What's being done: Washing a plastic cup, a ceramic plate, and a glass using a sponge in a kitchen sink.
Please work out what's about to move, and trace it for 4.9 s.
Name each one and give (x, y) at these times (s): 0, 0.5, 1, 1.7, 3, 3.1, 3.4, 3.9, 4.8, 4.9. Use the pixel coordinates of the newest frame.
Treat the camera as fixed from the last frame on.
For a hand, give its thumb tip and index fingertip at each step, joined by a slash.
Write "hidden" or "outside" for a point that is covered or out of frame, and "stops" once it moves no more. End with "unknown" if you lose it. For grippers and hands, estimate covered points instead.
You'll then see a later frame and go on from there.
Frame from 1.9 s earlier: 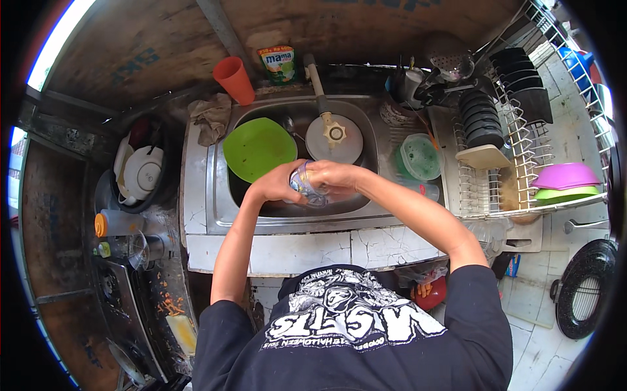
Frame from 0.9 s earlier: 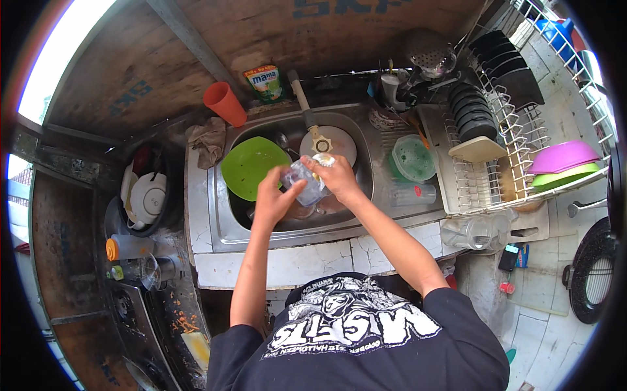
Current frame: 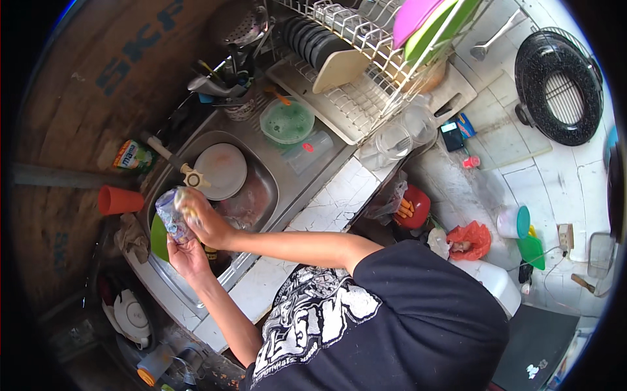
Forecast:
clear purple plastic mug: (173, 215) (199, 231) (195, 235) (173, 210) (192, 228) (195, 229) (191, 234) (183, 234) (185, 235) (188, 236)
yellow-green sponge: (184, 201) (190, 203) (185, 214) (183, 221) (201, 200) (200, 201) (197, 208) (193, 209) (187, 208) (186, 206)
left hand: (169, 235)/(169, 222) (186, 225)/(194, 226) (181, 227)/(191, 225) (163, 228)/(164, 216) (175, 238)/(183, 236) (176, 239)/(184, 237) (180, 239)/(189, 238) (168, 245)/(175, 240) (179, 255)/(179, 240) (180, 256)/(180, 241)
right hand: (183, 225)/(178, 214) (189, 215)/(192, 201) (187, 220)/(180, 205) (190, 234)/(173, 227) (200, 205)/(191, 193) (199, 205)/(189, 192) (199, 209)/(195, 202) (193, 215)/(186, 208) (181, 208)/(178, 204) (180, 205)/(178, 206)

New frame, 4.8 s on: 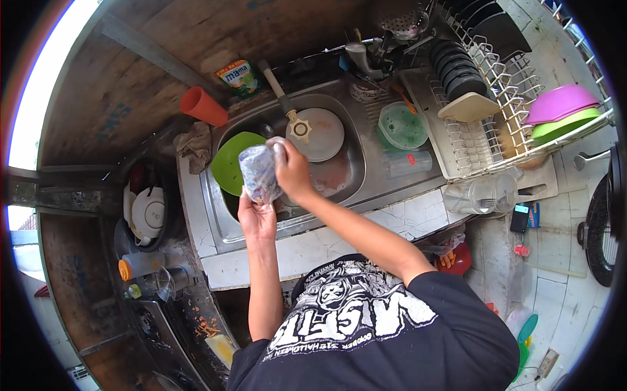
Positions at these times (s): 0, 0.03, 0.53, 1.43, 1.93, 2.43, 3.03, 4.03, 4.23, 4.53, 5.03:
clear purple plastic mug: (259, 173) (260, 175) (289, 199) (312, 163) (316, 150) (318, 142) (290, 148) (334, 144) (329, 140) (295, 154) (296, 137)
yellow-green sponge: (278, 151) (278, 148) (269, 170) (392, 169) (409, 129) stops
left hand: (241, 187)/(249, 174) (242, 188)/(250, 175) (274, 196)/(275, 196) (318, 169)/(319, 166) (318, 162)/(320, 158) (313, 150)/(314, 144) (282, 152)/(284, 154) (306, 142)/(310, 138) (310, 141)/(313, 138) (302, 150)/(295, 151) (288, 139)/(293, 137)
right hand: (274, 147)/(272, 142) (274, 144)/(270, 144) (264, 173)/(274, 170) (387, 168)/(390, 155) (403, 115)/(412, 109) (355, 143)/(355, 139) (305, 143)/(301, 140) (330, 135)/(332, 133) (329, 145)/(332, 135) (319, 144)/(315, 140) (312, 131)/(308, 129)

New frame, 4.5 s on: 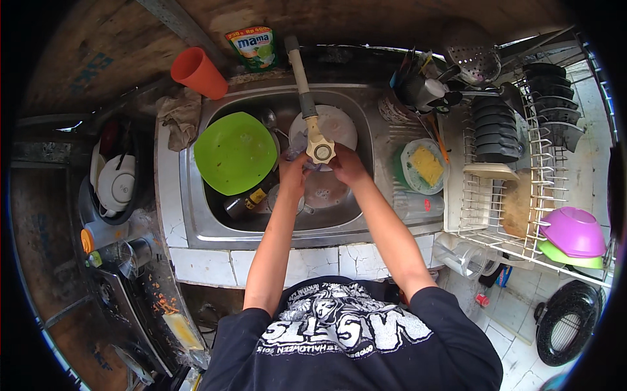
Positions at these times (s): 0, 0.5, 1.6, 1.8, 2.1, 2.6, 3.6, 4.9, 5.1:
clear purple plastic mug: (300, 152) (306, 133) (329, 160) (331, 159) (331, 166) (336, 173) (320, 156) (325, 158) (331, 164)
left hand: (310, 151)/(300, 146) (298, 135)/(303, 131) (322, 180)/(312, 150) (322, 182)/(312, 154) (326, 180)/(315, 154) (328, 175)/(318, 151) (305, 142)/(316, 144) (319, 178)/(310, 156) (337, 182)/(318, 148)
right hand: (331, 150)/(327, 143) (327, 132)/(322, 126) (347, 163)/(345, 148) (349, 164)/(346, 149) (349, 161)/(348, 147) (351, 162)/(349, 156) (333, 149)/(327, 148) (327, 174)/(330, 144) (331, 173)/(338, 145)

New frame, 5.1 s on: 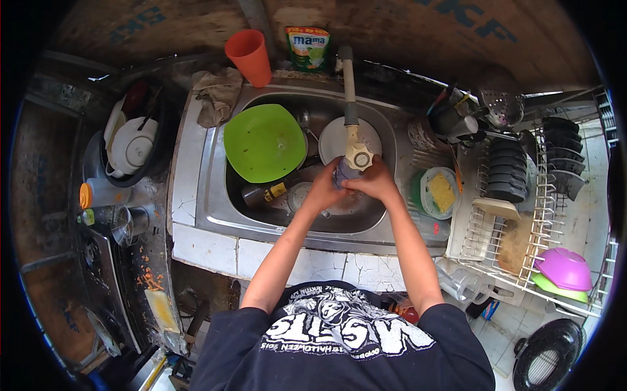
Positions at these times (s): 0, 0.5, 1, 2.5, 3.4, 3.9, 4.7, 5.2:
clear purple plastic mug: (346, 173) (345, 170) (342, 171) (361, 170) (346, 183) (346, 184) (347, 176) (388, 166)
left hand: (349, 191)/(336, 157) (358, 185)/(341, 156) (332, 153)/(321, 149) (352, 195)/(341, 162) (349, 189)/(338, 163) (349, 178)/(345, 174) (339, 163)/(336, 159) (340, 163)/(342, 165)
right hand: (344, 182)/(355, 157) (350, 174)/(355, 160) (356, 162)/(355, 157) (353, 183)/(365, 156) (356, 172)/(358, 166) (362, 166)/(363, 168) (355, 163)/(350, 161) (398, 156)/(408, 151)

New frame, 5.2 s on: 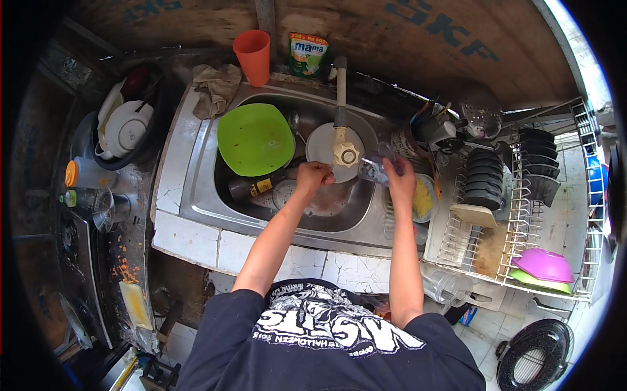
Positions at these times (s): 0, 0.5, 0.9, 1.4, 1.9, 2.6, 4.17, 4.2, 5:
clear purple plastic mug: (376, 170) (357, 192) (324, 203) (260, 166) (209, 140) (198, 132) (202, 144) (207, 148) (176, 171)
large grey basin: (83, 138) (83, 138) (83, 138) (83, 138) (88, 143) (75, 138) (31, 172) (38, 173) (172, 186)
left hand: (331, 165)/(332, 167) (340, 189)/(344, 191) (290, 208)/(291, 197) (44, 190)/(46, 184) (79, 164)/(79, 166) (67, 160)/(68, 159) unknown
right hand: (386, 161)/(395, 158) (354, 196)/(368, 182) (329, 220)/(341, 190) (254, 178)/(272, 154) (197, 147)/(214, 126) (187, 140)/(201, 117) (191, 159)/(211, 133) (195, 161)/(216, 135) (178, 184)/(175, 155)

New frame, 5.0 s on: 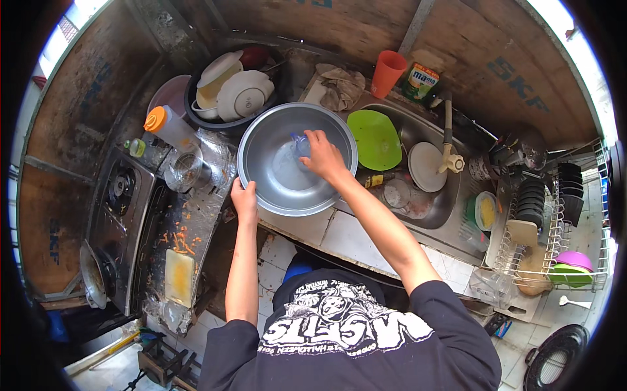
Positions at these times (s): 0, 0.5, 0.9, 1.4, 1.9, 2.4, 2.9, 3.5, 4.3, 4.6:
yellow-green sponge: (487, 211) (487, 211) (487, 211) (487, 211) (487, 211) (480, 208) (487, 206) (438, 204) (384, 154) (392, 176)
white ceramic plate: (427, 166) (427, 166) (427, 166) (426, 167) (432, 173) (437, 175) (432, 158) (413, 151) (407, 159) (398, 156)
left hand: (252, 181)/(250, 174) (235, 179)/(226, 166) (386, 187)/(390, 172) (407, 187)/(413, 176) (412, 172)/(409, 167) (418, 176)/(414, 168) (415, 164)/(412, 154) (394, 151)/(386, 146) (380, 152)/(379, 152) (370, 146)/(372, 147)
right hand: (303, 159)/(309, 132) (409, 187)/(413, 183) (418, 182)/(417, 186) (421, 184)/(421, 186) (430, 196)/(425, 193) (477, 215)/(486, 201) (484, 209)/(488, 200) (446, 189)/(435, 187) (384, 168)/(383, 150) (395, 183)/(390, 174)

